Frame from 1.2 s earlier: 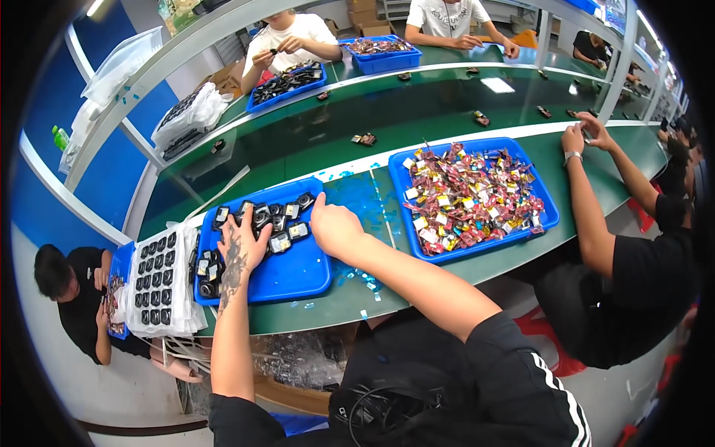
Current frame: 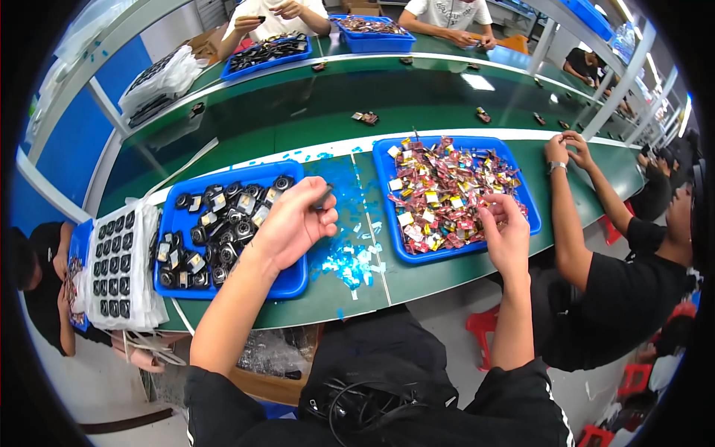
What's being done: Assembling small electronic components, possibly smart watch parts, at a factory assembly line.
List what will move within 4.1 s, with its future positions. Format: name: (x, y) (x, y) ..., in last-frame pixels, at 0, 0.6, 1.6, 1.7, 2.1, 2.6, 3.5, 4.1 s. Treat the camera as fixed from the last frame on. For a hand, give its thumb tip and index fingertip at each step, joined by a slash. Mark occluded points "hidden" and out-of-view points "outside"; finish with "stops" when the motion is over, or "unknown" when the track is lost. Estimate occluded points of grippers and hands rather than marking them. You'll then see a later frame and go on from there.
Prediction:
black plastic device housing: (322, 198) (329, 213) (343, 210) (343, 209) (337, 215) (315, 217) (319, 247) (335, 221)
small red circuit board with wired battery: (486, 209) (485, 212) (362, 236) (364, 235) (369, 249) (388, 243) (416, 238) (431, 234)
left hand: (320, 178)/(326, 187) (332, 203)/(332, 197) (332, 204)/(345, 195) (331, 201)/(347, 193) (327, 202)/(347, 201) (312, 201)/(338, 202) (333, 223)/(354, 220) (332, 211)/(337, 205)
right hand: (483, 211)/(485, 206) (490, 198)/(490, 194) (365, 225)/(370, 219) (365, 227)/(371, 219) (375, 228)/(380, 216) (399, 228)/(406, 223) (333, 246)/(332, 230) (438, 222)/(445, 217)

